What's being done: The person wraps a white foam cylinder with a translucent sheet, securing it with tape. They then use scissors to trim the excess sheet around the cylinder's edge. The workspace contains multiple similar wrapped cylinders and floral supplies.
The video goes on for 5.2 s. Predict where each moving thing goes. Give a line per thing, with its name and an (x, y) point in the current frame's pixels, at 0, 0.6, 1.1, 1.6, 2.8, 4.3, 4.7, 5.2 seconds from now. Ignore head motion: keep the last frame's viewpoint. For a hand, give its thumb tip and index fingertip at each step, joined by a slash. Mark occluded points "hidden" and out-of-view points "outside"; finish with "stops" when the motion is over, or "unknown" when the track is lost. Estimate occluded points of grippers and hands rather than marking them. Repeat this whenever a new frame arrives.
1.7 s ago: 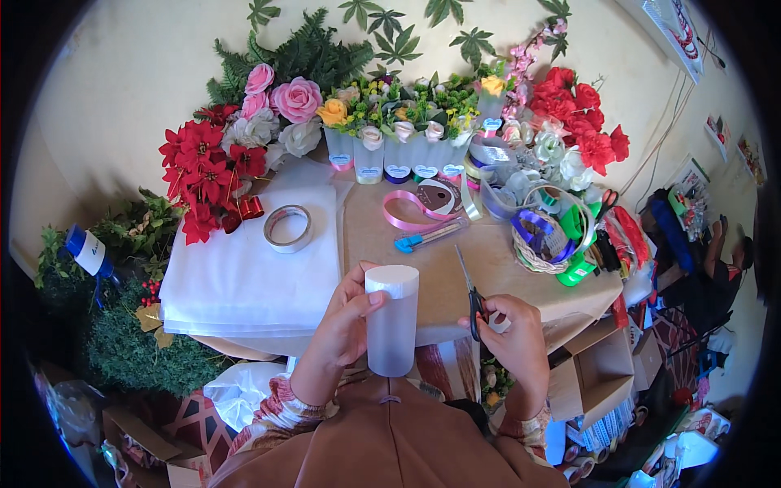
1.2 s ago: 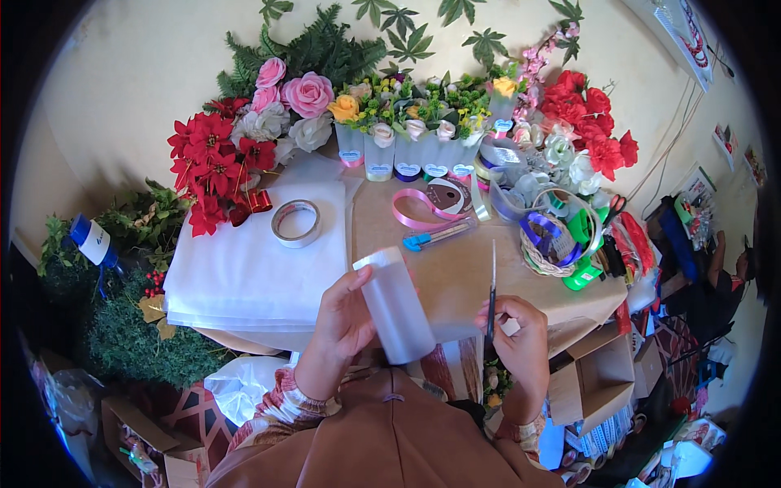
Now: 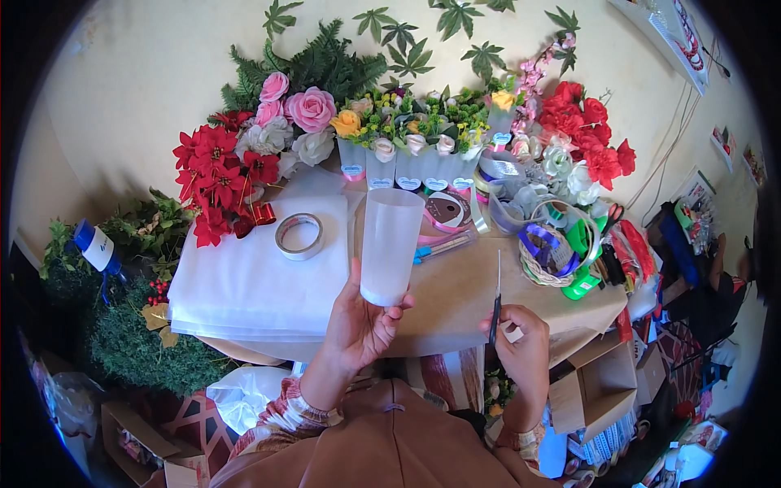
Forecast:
foam cylinder wrapped in translucent sheet: (389, 246) (387, 254) (431, 290) (436, 261) (400, 282) (407, 285) (409, 285) (415, 271)
black-handled scissors: (497, 305) (507, 278) (481, 242) (484, 232) (478, 320) (484, 318) (486, 317) (503, 296)
left hand: (346, 261)/(404, 281) (362, 269)/(409, 293) (402, 299)/(442, 336) (402, 310)/(401, 275) (356, 296)/(357, 280) (366, 303)/(365, 283) (369, 304)/(366, 282) (409, 325)/(383, 291)
right hand: (486, 322)/(496, 322) (510, 296)/(523, 297) (481, 271)/(484, 242) (470, 268)/(474, 251) (467, 361)/(499, 331) (490, 349)/(512, 339) (492, 349)/(515, 340) (461, 326)/(474, 295)

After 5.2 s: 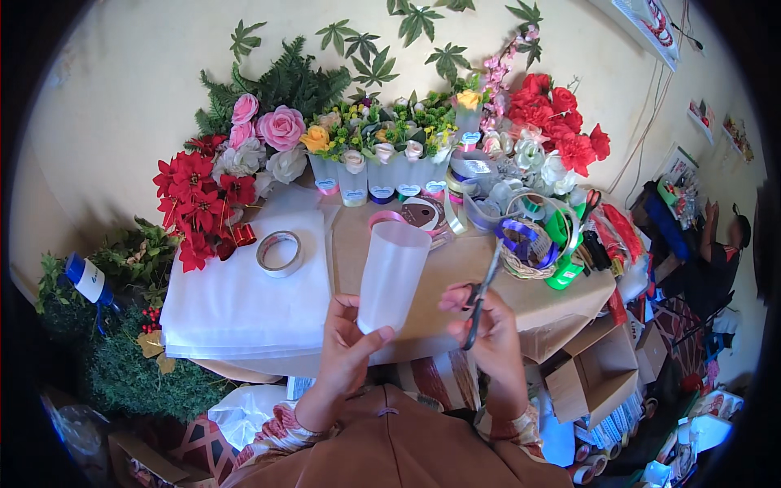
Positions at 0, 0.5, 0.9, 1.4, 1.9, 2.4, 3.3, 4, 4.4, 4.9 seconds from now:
foam cylinder wrapped in translucent sheet: (392, 278) (402, 278) (408, 279) (406, 288) (397, 300) (387, 308) hidden (394, 315) stops
black-handled scissors: (481, 294) (460, 299) (470, 302) (472, 304) (473, 312) (466, 317) (467, 323) stops
left hand: (390, 331)/(363, 301) (405, 336)/(375, 308) (411, 338)/(373, 306) (409, 349)/(378, 307) (388, 334)/(357, 292) (373, 334)/(342, 294) unknown
right hand: (442, 328)/(451, 296) (425, 323)/(420, 302) (428, 324)/(425, 306) (429, 324)/(428, 307) (437, 346)/(453, 334) (447, 353)/(482, 338) (456, 356)/(498, 348) (478, 353)/(503, 348) (463, 363)/(499, 345) (467, 363)/(505, 347)

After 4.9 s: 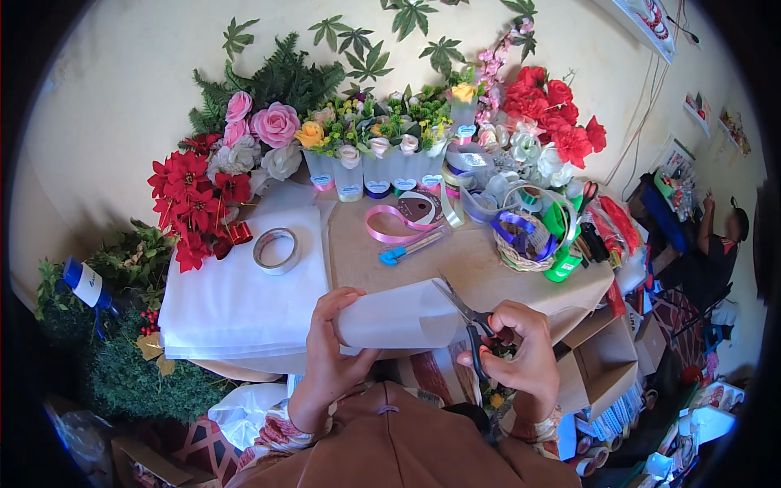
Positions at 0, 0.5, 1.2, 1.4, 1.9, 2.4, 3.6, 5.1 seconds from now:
foam cylinder wrapped in translucent sheet: (395, 315) (397, 316) (397, 316) (399, 317) (403, 322) (405, 323) (401, 321) (408, 324)
black-handled scissors: (471, 320) (472, 321) (473, 320) (473, 321) (475, 319) (478, 322) (484, 333) (482, 328)
right hand: (467, 357)/(504, 340) (485, 348)/(505, 342) (473, 346)/(501, 342) (478, 350)/(507, 341) (483, 351)/(511, 338) (483, 349)/(508, 337) (481, 368)/(512, 350) (498, 352)/(523, 348)

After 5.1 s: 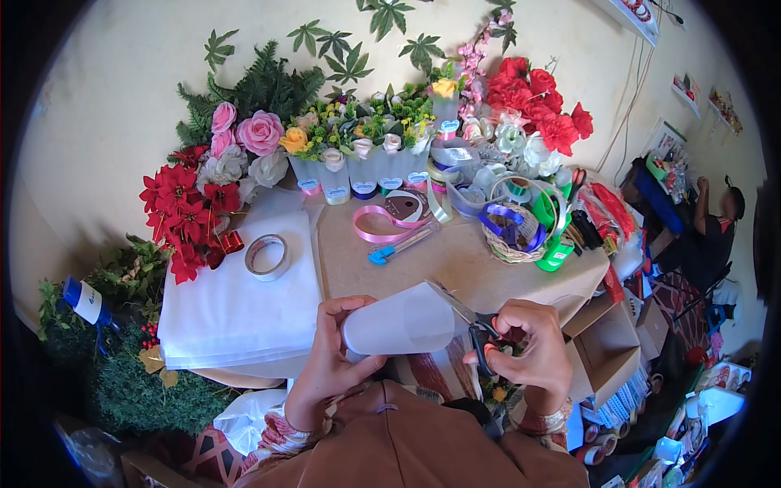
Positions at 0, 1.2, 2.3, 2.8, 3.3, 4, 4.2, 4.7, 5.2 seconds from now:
foam cylinder wrapped in translucent sheet: (399, 322) (404, 332) (404, 330) (405, 334) stops
left hand: (386, 355)/(358, 303) (391, 369)/(374, 311) (391, 371)/(368, 313) (388, 368)/(373, 315) (387, 373)/(383, 321) (385, 375)/(373, 317) (390, 375)/(392, 335) (390, 376)/(387, 332) (386, 374)/(373, 318)
right hand: (491, 346)/(516, 341) (486, 355)/(520, 336) (494, 352)/(516, 338) (485, 360)/(522, 338) (488, 356)/(514, 331) (488, 361)/(516, 333) (486, 361)/(513, 334) (490, 356)/(513, 338) (490, 355)/(514, 339)

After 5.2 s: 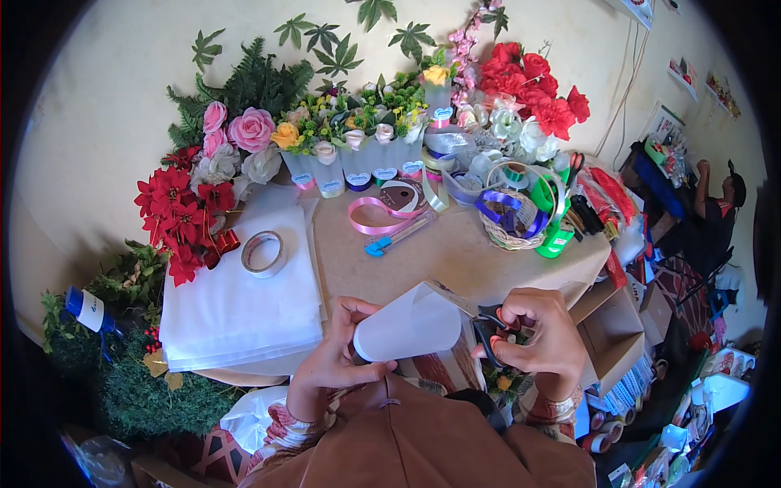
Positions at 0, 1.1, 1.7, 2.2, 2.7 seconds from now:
foam cylinder wrapped in translucent sheet: (409, 325) (350, 260) (344, 264) (372, 249) (365, 249)
black-handled scissors: (476, 316) (478, 251) (476, 253) (479, 258) (479, 260)
left hand: (386, 368)/(370, 311) (364, 309)/(346, 282) (374, 303)/(357, 272) (388, 283)/(358, 257) (387, 288)/(330, 240)
right hand: (491, 346)/(514, 329) (479, 262)/(495, 257) (478, 274)/(498, 264) (478, 275)/(501, 266) (477, 275)/(500, 273)

